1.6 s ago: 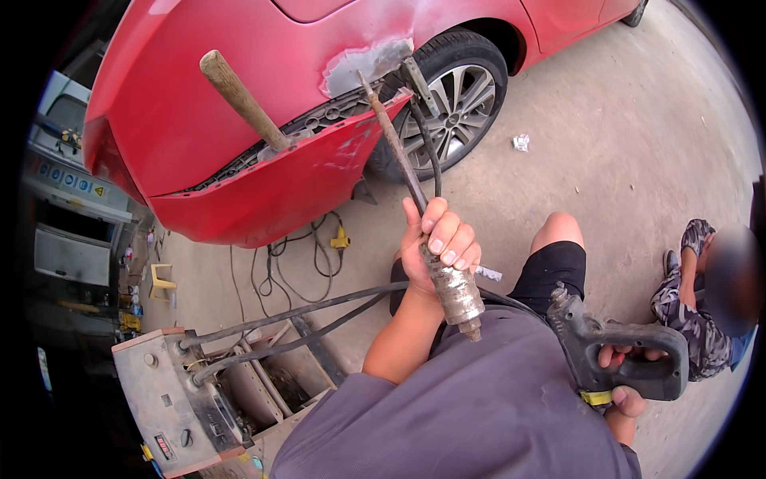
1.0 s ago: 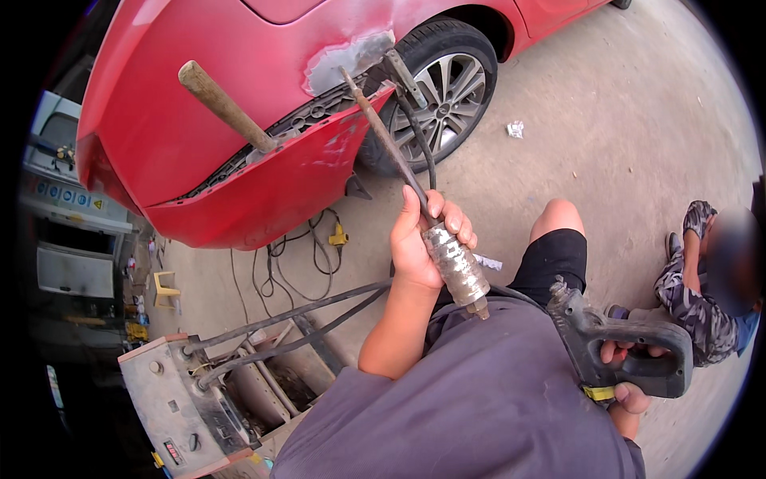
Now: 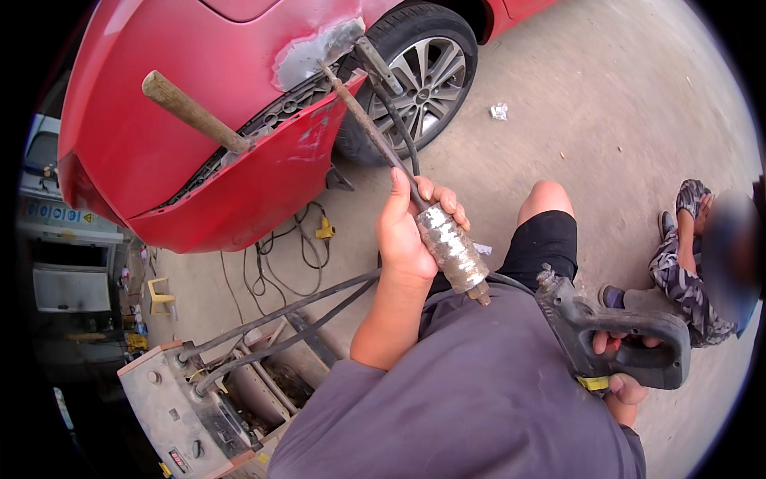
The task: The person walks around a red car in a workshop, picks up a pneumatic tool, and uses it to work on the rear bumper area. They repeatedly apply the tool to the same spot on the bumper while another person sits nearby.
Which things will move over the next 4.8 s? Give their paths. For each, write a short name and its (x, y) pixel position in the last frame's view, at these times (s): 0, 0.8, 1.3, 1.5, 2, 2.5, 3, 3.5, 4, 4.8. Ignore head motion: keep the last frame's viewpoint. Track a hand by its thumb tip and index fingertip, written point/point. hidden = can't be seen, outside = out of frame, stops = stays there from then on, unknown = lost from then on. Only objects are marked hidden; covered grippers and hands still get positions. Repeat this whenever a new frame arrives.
metal slide hammer dent puller: (436, 223) (451, 203) (463, 202) (463, 200) (444, 182) (428, 165) (427, 245) (436, 225) (423, 241) (427, 233)
black spot welding gun with cable: (603, 326) (593, 334) (593, 336) (594, 338) (595, 337) (594, 341) (603, 318) (603, 309) stops
left hand: (392, 173)/(424, 197) (399, 155)/(439, 175) (407, 155)/(447, 174) (405, 153)/(446, 171) (382, 139)/(430, 153) (376, 129)/(421, 140) (384, 180)/(410, 208) (390, 175)/(422, 199) (381, 188)/(410, 213) (382, 184)/(413, 205)
right hand: (610, 393)/(654, 332) (600, 395)/(632, 343) (609, 395)/(621, 341) (609, 399)/(624, 341) (602, 398)/(635, 331) (601, 406)/(639, 344) (615, 378)/(655, 322) (613, 374)/(647, 315) (609, 374)/(641, 317) (614, 373)/(648, 321)

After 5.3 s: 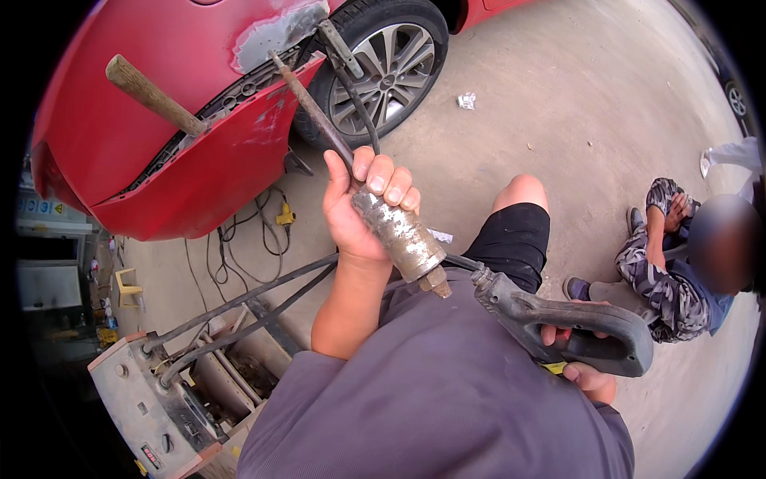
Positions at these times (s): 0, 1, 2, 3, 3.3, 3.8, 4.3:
metal slide hammer dent puller: (377, 211) (374, 196) (391, 195) (380, 209) (379, 207) (381, 206) (388, 188)
black spot welding gun with cable: (553, 316) (543, 342) (563, 318) (559, 305) (555, 305) (552, 312) (546, 320)
left hand: (331, 154)/(360, 180) (335, 143)/(362, 172) (343, 144)/(385, 144) (332, 159)/(367, 184) (332, 157)/(366, 181) (331, 152)/(365, 177) (339, 137)/(372, 161)
right hand: (565, 372)/(580, 334) (536, 385)/(536, 361) (567, 386)/(607, 343) (567, 375)/(612, 319) (562, 373)/(604, 323) (559, 373)/(586, 331) (556, 378)/(554, 337)

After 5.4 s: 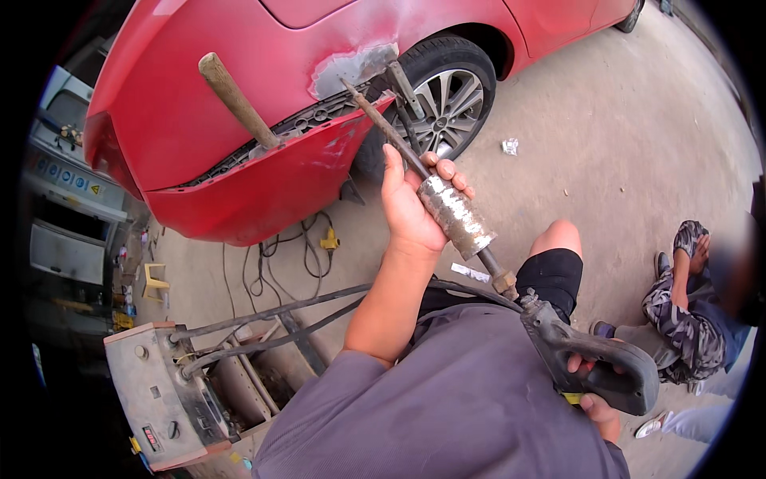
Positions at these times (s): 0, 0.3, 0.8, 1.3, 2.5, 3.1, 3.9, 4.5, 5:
metal slide hammer dent puller: (438, 194) (452, 226) (445, 233) (439, 240) (438, 247) (458, 225) (461, 225) (457, 215) (455, 215)
black spot welding gun with cable: (578, 346) (588, 336) (589, 335) (579, 326) (582, 325) (579, 345) stops
left hand: (393, 154)/(438, 171) (403, 175)/(448, 190) (404, 184)/(438, 191) (408, 191)/(433, 214) (404, 195)/(427, 218) (415, 176)/(446, 199) (419, 177)/(451, 198) (411, 168)/(445, 194) (406, 167)/(443, 188)
right hand: (579, 403)/(607, 360) (588, 398)/(625, 353) (590, 396)/(626, 350) (584, 387)/(618, 335) (586, 386)/(618, 339) (585, 397)/(590, 363) (584, 392)/(607, 361) (584, 392)/(612, 357) (582, 395)/(611, 355)

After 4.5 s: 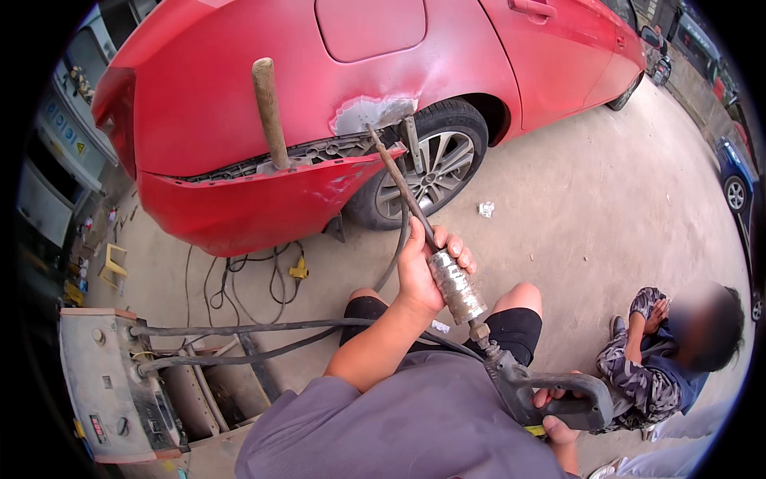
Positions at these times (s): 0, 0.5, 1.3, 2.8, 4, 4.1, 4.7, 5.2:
metal slide hammer dent puller: (445, 266) (443, 265) (447, 274) (432, 281) (441, 268) (442, 270) (447, 271) (448, 273)
left hand: (411, 218)/(437, 246) (407, 216)/(437, 240) (413, 226)/(451, 232) (406, 235)/(431, 258) (416, 225)/(434, 247) (420, 224)/(437, 247) stops
right hand: (546, 423)/(571, 394) (544, 426)/(571, 391) (551, 426)/(590, 387) (544, 420)/(574, 380) (542, 431)/(566, 401) (543, 433)/(569, 405) (540, 433)/(562, 398) (544, 435)/(573, 405)

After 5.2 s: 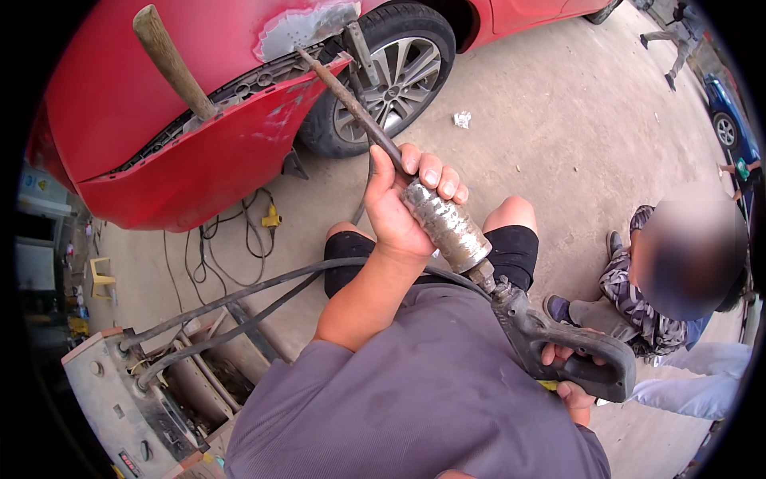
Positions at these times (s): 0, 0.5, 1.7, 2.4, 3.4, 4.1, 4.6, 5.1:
metal slide hammer dent puller: (424, 201) (424, 199) (398, 219) (428, 211) (431, 201) (436, 198) (439, 184) (445, 184)
black spot welding gun with cable: (553, 335) (556, 334) (559, 311) (557, 305) (564, 302) (563, 309) (566, 321) (566, 321)
left hand: (375, 148)/(410, 172) (374, 148)/(412, 168) (360, 163)/(394, 189) (394, 154)/(422, 184) (394, 149)/(423, 175) (393, 145)/(426, 169) (397, 133)/(431, 157) (396, 134)/(434, 156)
right hand: (559, 393)/(590, 357) (555, 391)/(589, 358) (562, 373)/(596, 331) (565, 358)/(590, 323) (570, 357)/(596, 320) (570, 360)/(593, 327) (571, 373)/(592, 337) (571, 374)/(605, 339)

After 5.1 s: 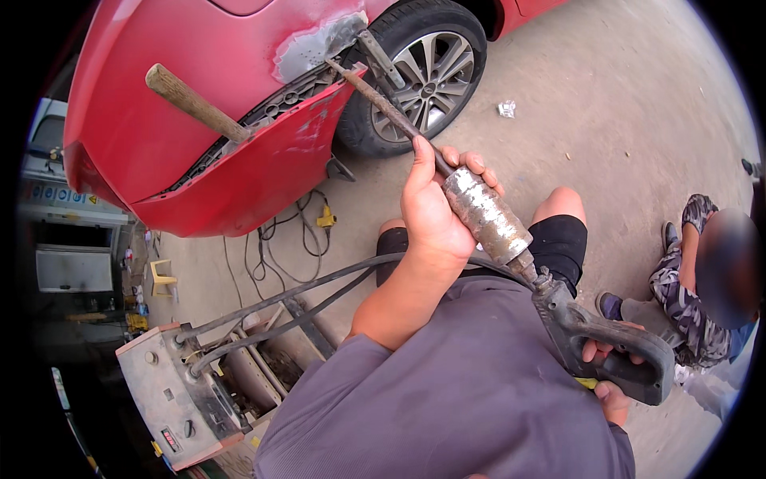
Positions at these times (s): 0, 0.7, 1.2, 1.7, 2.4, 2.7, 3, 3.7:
metal slide hammer dent puller: (464, 188) (469, 188) (463, 193) (422, 225) (468, 207) (450, 219) (434, 188) (458, 256)
black spot welding gun with cable: (594, 332) (603, 324) (614, 317) (613, 310) (639, 285) (702, 161) (619, 40) (593, 220)
left hand: (412, 141)/(450, 160) (419, 137)/(457, 157) (420, 146)/(454, 162) (387, 164)/(408, 193) (470, 171)/(479, 204) (457, 225)/(446, 248) (436, 205)/(421, 212) (457, 277)/(453, 271)
right hand: (593, 390)/(632, 356) (596, 391)/(638, 346) (613, 380)/(658, 338) (613, 372)/(657, 326) (651, 340)/(695, 296) (685, 177)/(709, 175) (598, 50)/(612, 44) (580, 224)/(585, 226)

